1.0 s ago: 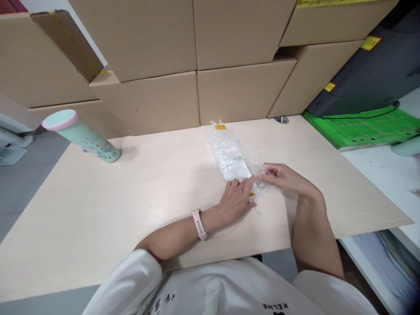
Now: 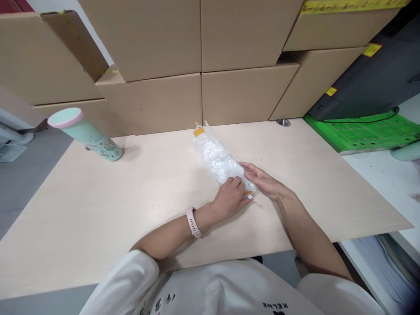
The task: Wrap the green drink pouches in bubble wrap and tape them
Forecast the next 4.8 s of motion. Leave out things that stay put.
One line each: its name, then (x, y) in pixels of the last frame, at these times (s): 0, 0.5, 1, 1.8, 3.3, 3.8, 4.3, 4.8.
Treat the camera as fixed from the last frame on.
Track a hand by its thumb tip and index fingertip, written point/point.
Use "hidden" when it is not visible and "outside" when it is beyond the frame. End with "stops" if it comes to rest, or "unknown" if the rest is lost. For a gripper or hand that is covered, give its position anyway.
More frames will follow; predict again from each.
green and white drink pouch: (234, 175) (239, 186) (244, 167) (233, 179) (245, 166) (236, 183) (233, 183) (229, 187)
clear bubble wrap sheet: (224, 162) (224, 171) (241, 167) (231, 176) (241, 137) (242, 165) (251, 159) (241, 166)
left hand: (250, 200)/(243, 194) (207, 169)/(227, 149) (227, 154)/(237, 148) (235, 171)/(230, 147) (234, 163)/(225, 149) (218, 161)/(216, 150) (247, 200)/(248, 190) (212, 155)/(210, 151)
right hand: (244, 172)/(236, 165) (243, 182)/(235, 168) (248, 170)/(249, 158) (229, 182)/(238, 153) (246, 170)/(266, 141) (254, 162)/(255, 148) (286, 153)/(289, 143) (243, 173)/(235, 177)

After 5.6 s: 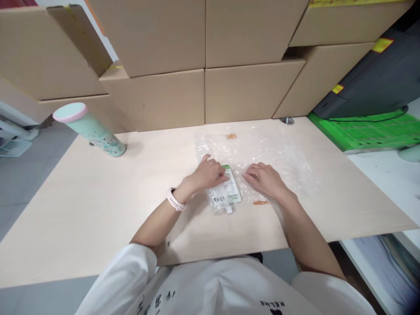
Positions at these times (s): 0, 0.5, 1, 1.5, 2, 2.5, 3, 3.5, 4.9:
green and white drink pouch: (224, 186) (239, 184) (224, 181) (218, 184) (218, 184) (221, 182) stops
clear bubble wrap sheet: (255, 166) (266, 164) (266, 164) (263, 165) (265, 166) (264, 170) (263, 172) (262, 171) (242, 165)
left hand: (227, 178)/(219, 182) (216, 190)/(217, 186) (195, 172)/(196, 173) (198, 176)/(198, 171) (206, 175)/(201, 166) (220, 190)/(224, 184) (227, 199)/(235, 191) (216, 179)/(212, 167) (221, 183)/(214, 163)
right hand: (245, 174)/(248, 181) (240, 174)/(246, 176) (230, 180)/(231, 175) (225, 181)/(228, 175) (226, 184)/(220, 181) (224, 184)/(224, 188) (235, 181)/(231, 182) (227, 189)/(227, 187) (229, 192)/(228, 185)

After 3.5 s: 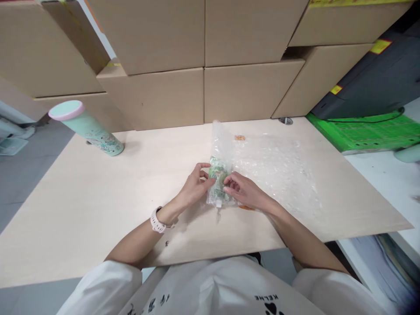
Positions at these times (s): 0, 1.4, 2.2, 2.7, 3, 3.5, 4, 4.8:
green and white drink pouch: (219, 181) (221, 183) (234, 180) (233, 181) (234, 180) (234, 179) stops
clear bubble wrap sheet: (261, 171) (241, 165) (236, 162) (238, 163) (238, 163) (237, 162) (234, 154) (240, 178)
left hand: (215, 179)/(211, 167) (220, 183)/(213, 163) (238, 198)/(246, 190) (241, 204)/(248, 192) (241, 204)/(247, 193) (240, 204)/(249, 187) (244, 206)/(240, 199) (240, 184)/(233, 151)
right hand: (225, 189)/(225, 187) (227, 192)/(226, 185) (250, 191)/(249, 193) (255, 181)/(265, 186) (258, 178)/(269, 183) (244, 180)/(238, 181) (236, 176)/(240, 169) (243, 179)/(245, 165)

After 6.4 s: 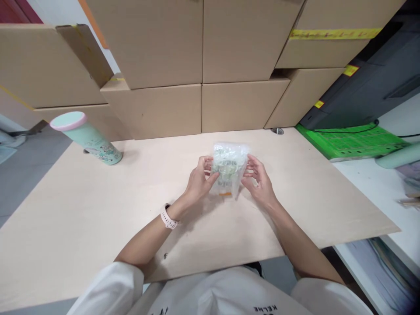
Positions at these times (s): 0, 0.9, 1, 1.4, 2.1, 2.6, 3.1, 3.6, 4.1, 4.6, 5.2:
green and white drink pouch: (228, 169) (227, 193) (232, 192) (231, 192) (207, 200) (229, 195) (223, 186) (206, 194) (207, 195) (206, 194) (210, 197)
clear bubble wrap sheet: (230, 169) (244, 177) (245, 171) (241, 171) (238, 177) (257, 178) (254, 180) (249, 179) (251, 178) (250, 177) (230, 174)
left hand: (220, 173)/(214, 162) (204, 167)/(204, 159) (209, 172)/(212, 165) (215, 178)/(216, 178) (226, 198)/(222, 202) (200, 205)/(203, 200) (186, 195)/(188, 184) (187, 196)/(185, 184) (192, 198)/(189, 190) (191, 193)/(196, 189) (212, 225)/(217, 217)
right hand: (238, 178)/(246, 156) (268, 162)/(270, 152) (280, 161)/(293, 147) (239, 179)/(231, 182) (231, 187)/(234, 192) (231, 184)/(239, 186) (224, 181)/(228, 176) (211, 189)/(215, 182) (214, 191)/(209, 190) (209, 193)/(205, 189) (216, 188)/(220, 202)

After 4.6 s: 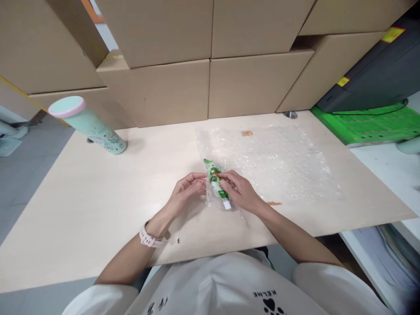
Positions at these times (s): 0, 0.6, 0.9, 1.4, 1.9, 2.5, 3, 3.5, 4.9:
green and white drink pouch: (217, 182) (220, 186) (220, 185) (220, 187) (221, 190) (223, 183) (225, 182) (224, 180) (226, 183)
clear bubble wrap sheet: (266, 164) (242, 162) (243, 162) (244, 163) (245, 164) (245, 166) (243, 167) (243, 164) (224, 171)
left hand: (203, 182)/(207, 177) (223, 213)/(228, 204) (224, 217)/(231, 206) (227, 219)/(233, 207) (209, 189)/(202, 177) (226, 214)/(233, 192) (226, 214)/(235, 194) (221, 199)/(213, 174) (230, 217)/(238, 195)
right hand: (220, 181)/(214, 177) (228, 176)/(230, 190) (226, 179)/(227, 174) (231, 179)/(236, 184) (236, 180)/(230, 180) (222, 193)/(216, 192) (243, 168)/(238, 162) (235, 178)/(226, 173) (241, 176)/(248, 182)

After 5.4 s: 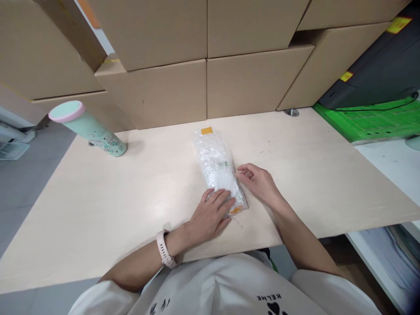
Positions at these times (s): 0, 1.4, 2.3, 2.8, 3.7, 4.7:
green and white drink pouch: (224, 184) (216, 191) (210, 184) (209, 189) (216, 198) (207, 198)
clear bubble wrap sheet: (220, 170) (215, 196) (210, 186) (209, 190) (234, 174) (227, 173)
left hand: (230, 217)/(236, 201) (211, 196)/(209, 174) (213, 192)/(208, 170) (192, 179)/(188, 168) (207, 186)/(212, 184) (179, 174)/(174, 165)
right hand: (236, 175)/(236, 174) (223, 192)/(228, 187) (214, 198)/(208, 175) (227, 184)/(225, 188) (250, 170)/(250, 152) (235, 187)/(223, 184)

